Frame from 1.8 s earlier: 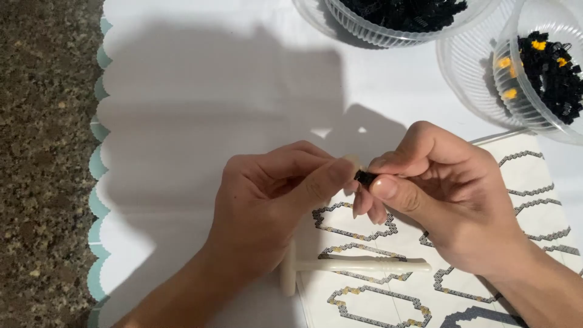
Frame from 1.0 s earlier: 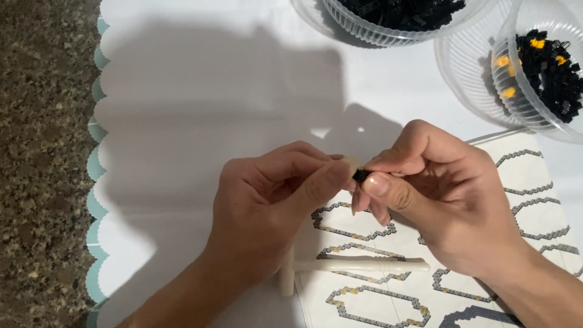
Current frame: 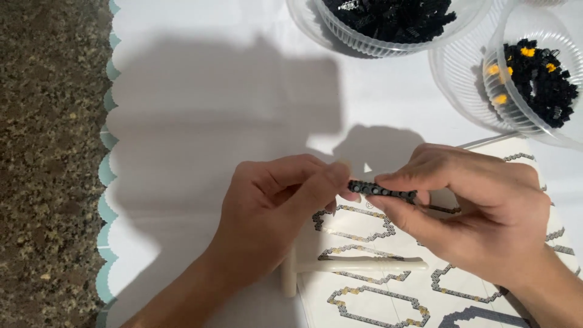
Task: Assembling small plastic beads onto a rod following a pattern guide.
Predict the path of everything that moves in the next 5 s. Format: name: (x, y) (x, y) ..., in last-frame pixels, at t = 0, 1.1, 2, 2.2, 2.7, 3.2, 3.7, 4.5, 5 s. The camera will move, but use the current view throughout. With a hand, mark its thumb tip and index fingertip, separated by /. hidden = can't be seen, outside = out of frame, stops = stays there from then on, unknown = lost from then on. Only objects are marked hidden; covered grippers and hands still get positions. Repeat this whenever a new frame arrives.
black interlocking block strip: (381, 190) (380, 186) (381, 192) (379, 189) (384, 193) (386, 195) (365, 193) (356, 170) (339, 182)
small yellow bead: (493, 69) (493, 69) (493, 69) (493, 69) (493, 69) (493, 69) (493, 69) (493, 69) (519, 107)
left hand: (341, 170)/(355, 200) (357, 193)/(348, 194) (344, 180)/(350, 199) (349, 182)/(353, 197) (353, 184)/(353, 196) (368, 205)/(356, 200) (368, 213)/(357, 192) (343, 174)/(362, 174) (352, 187)/(365, 180)
right hand: (372, 204)/(383, 181) (370, 199)/(386, 179) (376, 198)/(391, 180) (372, 197)/(382, 177) (371, 203)/(389, 185) (371, 204)/(387, 182) (381, 210)/(390, 188) (534, 66)/(535, 51) (492, 72)/(492, 63)

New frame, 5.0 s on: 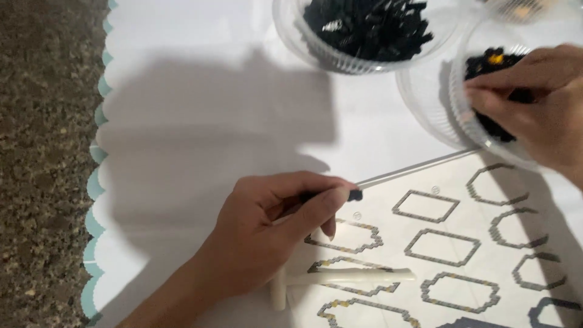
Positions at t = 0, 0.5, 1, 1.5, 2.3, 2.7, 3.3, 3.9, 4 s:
black interlocking block strip: (323, 195) (314, 172) (316, 195) (318, 195) (324, 196) (323, 195) (322, 200) stops
small yellow bead: (497, 121) (525, 160) (374, 199) (376, 199) (370, 206) (366, 199) stops
left hand: (336, 200)/(349, 193) (320, 179)/(344, 172) (336, 200)/(351, 196) (337, 199)/(352, 204) (337, 203)/(353, 205) (335, 201)/(350, 199) (342, 207)/(354, 212) stops
right hand: (471, 88)/(471, 79) (499, 174)/(532, 175) (384, 204)/(373, 199) (381, 209)/(382, 194) (371, 220)/(372, 203) (367, 214)/(369, 200) (378, 213)/(368, 200) (373, 209)/(363, 206) (374, 208)/(364, 205)

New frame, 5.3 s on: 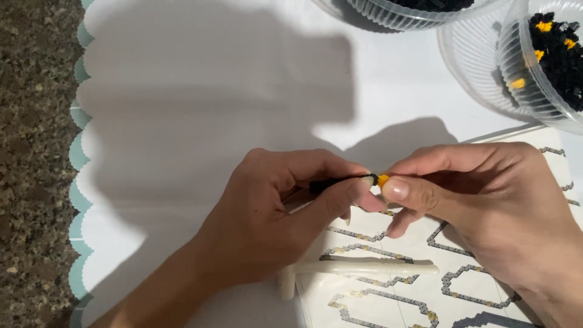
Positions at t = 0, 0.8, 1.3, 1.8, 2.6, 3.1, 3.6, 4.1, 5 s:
black interlocking block strip: (339, 182) (333, 185) (328, 189) (319, 185) (325, 178) (321, 175) (312, 174) (312, 172) (316, 179)
small yellow bead: (383, 180) (379, 186) (377, 192) (377, 185) (380, 180) (378, 172) (374, 168) (372, 163) (377, 174)
small black bead: hidden hidden hidden hidden (396, 193) (389, 189) (384, 191) (382, 186) (394, 194)
left hand: (362, 185)/(373, 203) (370, 190)/(374, 195) (368, 193)/(374, 206) (363, 185)/(377, 198) (366, 182)/(378, 191) (359, 180)/(373, 177) (356, 176)/(367, 179) (354, 172)/(368, 168) (361, 180)/(374, 185)
right hand: (385, 187)/(377, 185) (439, 202)/(421, 173) (568, 83)/(579, 77) outside (402, 211)/(390, 188) (379, 207)/(412, 157) (382, 207)/(389, 187) (376, 202)/(384, 182) (398, 205)/(397, 187)

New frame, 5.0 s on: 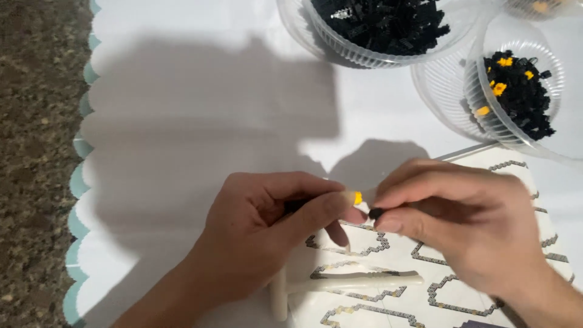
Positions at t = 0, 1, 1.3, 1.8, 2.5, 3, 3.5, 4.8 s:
black interlocking block strip: (302, 203) (315, 223) (314, 223) (314, 226) (309, 214) (322, 214) (317, 211) (304, 206)
small yellow bead: (357, 198) (364, 226) (362, 228) (361, 226) (361, 210) (360, 216) (353, 213) (355, 205)
small black bead: (375, 214) (375, 227) (373, 228) (368, 227) (367, 208) (372, 220) (363, 214) (366, 204)
left hand: (342, 204)/(355, 208) (353, 226)/(358, 241) (351, 227)/(357, 242) (350, 226)/(354, 245) (348, 213)/(358, 225) (359, 231)/(362, 212) (360, 227)/(365, 223) (340, 202)/(364, 209)
right hand: (380, 225)/(378, 208) (382, 234)/(372, 219) (382, 233)/(371, 218) (375, 234)/(369, 224) (363, 225)/(366, 201) (372, 233)/(373, 211) (491, 128)/(508, 124) (510, 83)/(516, 81)

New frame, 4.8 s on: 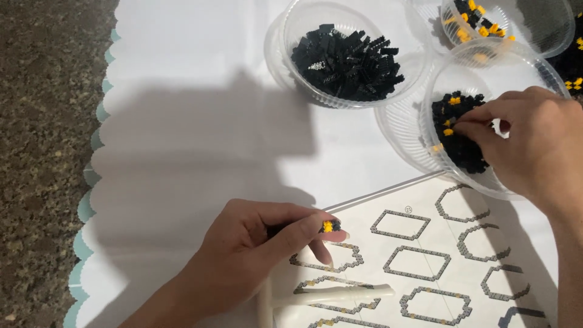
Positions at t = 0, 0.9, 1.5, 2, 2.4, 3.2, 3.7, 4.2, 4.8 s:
small yellow bead: hidden (481, 122) (518, 184) (361, 226) (355, 229) stops
right hand: (461, 120)/(465, 118) (485, 112)/(488, 116) (523, 187)/(507, 184) (370, 233)/(353, 220) (361, 233)/(345, 217) (361, 229)/(340, 215) (360, 226)/(337, 216) (361, 227)/(344, 219) (362, 230)/(344, 220)

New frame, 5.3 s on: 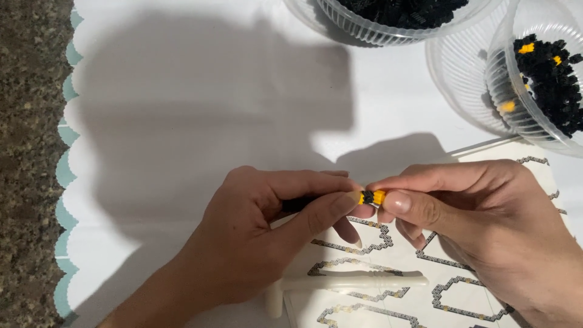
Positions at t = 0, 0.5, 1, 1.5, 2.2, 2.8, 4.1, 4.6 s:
black interlocking block strip: (302, 203) (302, 201) (303, 202) (303, 208) (317, 191) (324, 198) (318, 200) (320, 202)
small yellow bead: (379, 197) (379, 196) (378, 196) (373, 195) (383, 184) (388, 191) (376, 196) (381, 197)
left hand: (348, 202)/(369, 207) (348, 200)/(368, 210) (349, 198)/(369, 211) (348, 202)/(369, 204) (346, 198)/(351, 178) (353, 208)/(360, 208) (350, 197)/(365, 193) (354, 199)/(363, 192)
right hand: (391, 200)/(368, 189) (391, 199)/(368, 188) (389, 198)/(369, 188) (380, 203)/(370, 189) (388, 192)/(377, 181) (387, 204)/(381, 191) unknown

